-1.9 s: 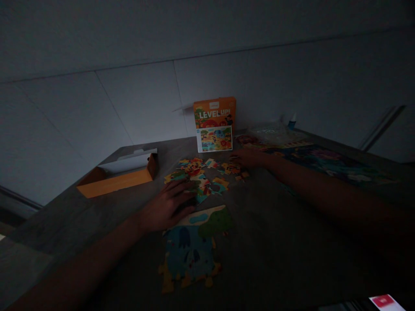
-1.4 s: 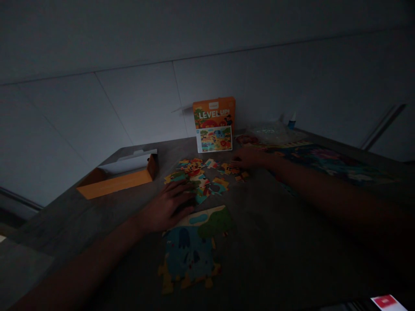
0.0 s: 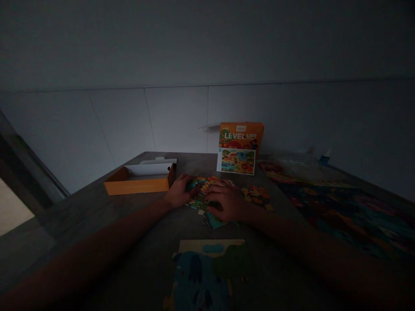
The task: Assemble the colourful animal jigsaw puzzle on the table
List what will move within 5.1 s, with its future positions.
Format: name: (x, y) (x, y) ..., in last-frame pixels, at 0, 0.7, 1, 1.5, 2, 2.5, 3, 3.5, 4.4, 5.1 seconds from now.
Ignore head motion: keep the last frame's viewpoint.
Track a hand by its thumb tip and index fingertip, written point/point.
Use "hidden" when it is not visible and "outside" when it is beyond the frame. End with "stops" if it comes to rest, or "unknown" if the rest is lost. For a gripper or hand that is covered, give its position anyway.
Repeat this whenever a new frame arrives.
left hand: (197, 188)/(198, 180) (198, 199)/(200, 192) (192, 188)/(194, 183) (189, 188)/(194, 187) (197, 205)/(200, 195) (205, 207)/(203, 185) (181, 169)/(185, 176) (190, 186)/(190, 189) (200, 185)/(196, 193) (197, 180)/(195, 188)
right hand: (208, 209)/(205, 203) (208, 212)/(204, 211) (210, 205)/(212, 208) (211, 201)/(213, 203) (210, 201)/(213, 203) (210, 205)/(199, 201) (213, 194)/(211, 196) (221, 187)/(214, 186) (204, 208)/(211, 205) (216, 182)/(214, 184)

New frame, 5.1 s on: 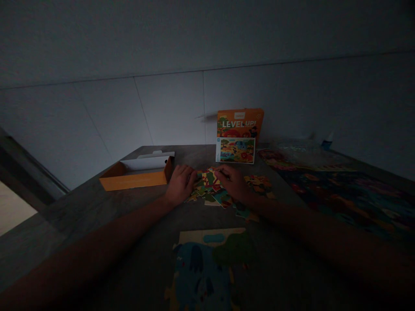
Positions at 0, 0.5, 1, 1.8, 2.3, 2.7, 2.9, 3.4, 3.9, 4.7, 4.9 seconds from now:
assembled puzzle section with blue elephants: (209, 266) (200, 285) (200, 244) (202, 241) (204, 245) stops
yellow puzzle piece with tree trunk: hidden hidden (227, 166) (231, 226) (230, 228) (226, 223) (226, 223) (226, 226) (227, 235) (230, 245) (229, 244)
left hand: (195, 172)/(194, 179) outside/(265, 267) (221, 259)/(243, 225) (197, 268)/(223, 219) (200, 273)/(234, 232) (200, 259)/(229, 237) (198, 255)/(228, 235) (199, 270)/(218, 203) (196, 272)/(220, 208) (197, 272)/(225, 233) (197, 272)/(226, 236)
right hand: (215, 172)/(213, 175) (218, 168)/(216, 172) (219, 165)/(216, 163) (236, 232)/(224, 222) (237, 234)/(225, 210) (236, 241)/(224, 209) (236, 240)/(224, 209) (237, 248)/(224, 214) (238, 263)/(229, 227) (249, 270)/(231, 238) (249, 270)/(229, 236)

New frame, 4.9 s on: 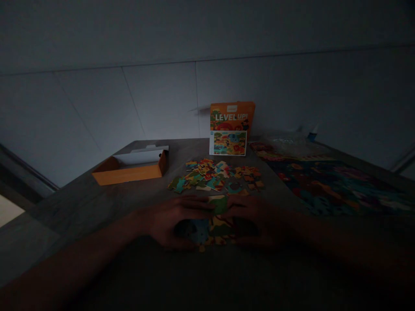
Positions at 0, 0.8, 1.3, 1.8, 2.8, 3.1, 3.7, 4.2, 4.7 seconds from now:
green and turquoise puzzle piece: (178, 184) (178, 184) (178, 184) (178, 184) (178, 184) (180, 184) (186, 180) (202, 199) (221, 217)
left hand: (192, 251)/(218, 219) (190, 249)/(212, 232) (189, 248)/(212, 231) (190, 250)/(211, 231) (191, 247)/(212, 226) (188, 192)/(188, 177) (181, 186)/(184, 172) (194, 199)/(203, 191) (218, 249)/(223, 204)
right hand: (238, 246)/(221, 220) (235, 245)/(225, 228) (234, 242)/(240, 239) (235, 239)/(244, 238) (233, 227)/(230, 234) (234, 217)/(222, 217) (233, 216)/(224, 217) (228, 213)/(222, 198) (227, 208)/(232, 219)

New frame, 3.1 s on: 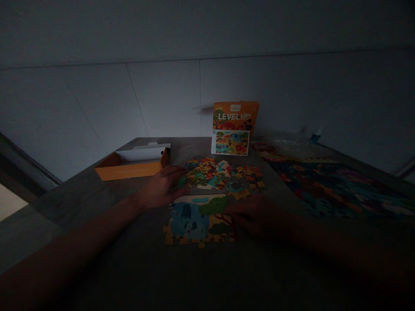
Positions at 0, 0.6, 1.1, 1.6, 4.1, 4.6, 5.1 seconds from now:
green and turquoise puzzle piece: (181, 181) (188, 178) (203, 197) (222, 215) (173, 217) (172, 220) (218, 216)
left hand: (189, 190)/(190, 175) (183, 184)/(186, 170) (195, 197)/(205, 190) (218, 247)/(223, 203) unknown
right hand: (234, 216)/(223, 216) (234, 215)/(224, 216) (229, 212)/(223, 197) (228, 207)/(233, 218) (175, 211)/(177, 214) (174, 218)/(179, 217) (222, 216)/(222, 216)

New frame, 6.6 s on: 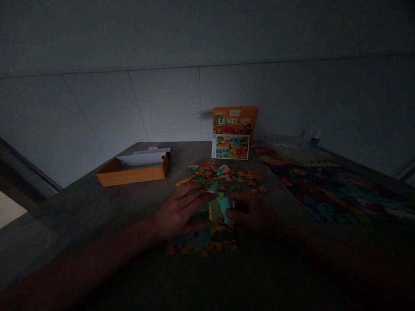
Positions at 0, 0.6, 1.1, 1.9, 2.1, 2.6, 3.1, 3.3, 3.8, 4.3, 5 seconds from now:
green and turquoise puzzle piece: (221, 208) (224, 212) (217, 206) (216, 208) (215, 206) (213, 187) hidden hidden hidden hidden hidden
yellow and red puzzle piece: hidden hidden hidden hidden hidden hidden hidden hidden (220, 174) (225, 198) (220, 198)
left hand: (212, 223)/(216, 198) (210, 219)/(213, 209) (207, 211)/(207, 206) (205, 209)/(204, 205) (204, 207)/(204, 204) (185, 179)/(184, 181) (199, 210)/(207, 191) (211, 251)/(232, 226) (207, 239)/(227, 220) (205, 233)/(224, 226) (205, 221)/(221, 206)
right hand: (225, 212)/(225, 211) (227, 206)/(222, 201) (226, 210)/(218, 193) (220, 223)/(216, 196) (220, 221)/(216, 192) (214, 181)/(212, 165) (215, 181)/(211, 177) (216, 181)/(212, 177) (218, 178)/(216, 169) (230, 198)/(223, 189) (228, 207)/(216, 185)

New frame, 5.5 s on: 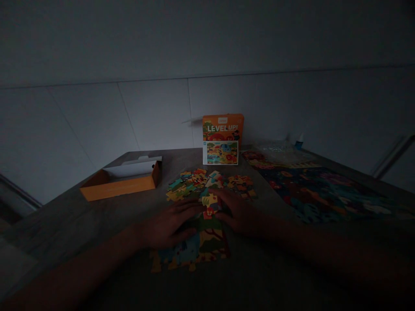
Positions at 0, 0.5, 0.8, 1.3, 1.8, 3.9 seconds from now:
yellow and red puzzle piece: (209, 205) (210, 205) (210, 206) (209, 213) (207, 224) (205, 293)
left hand: (195, 232)/(208, 211) (195, 231)/(208, 211) (195, 232)/(208, 210) (195, 232)/(206, 215) (194, 231)/(202, 224) (184, 284)/(216, 229)
right hand: (217, 214)/(206, 190) (217, 214)/(205, 191) (216, 215)/(207, 191) (213, 223)/(207, 199) (214, 236)/(213, 224) (222, 294)/(225, 295)

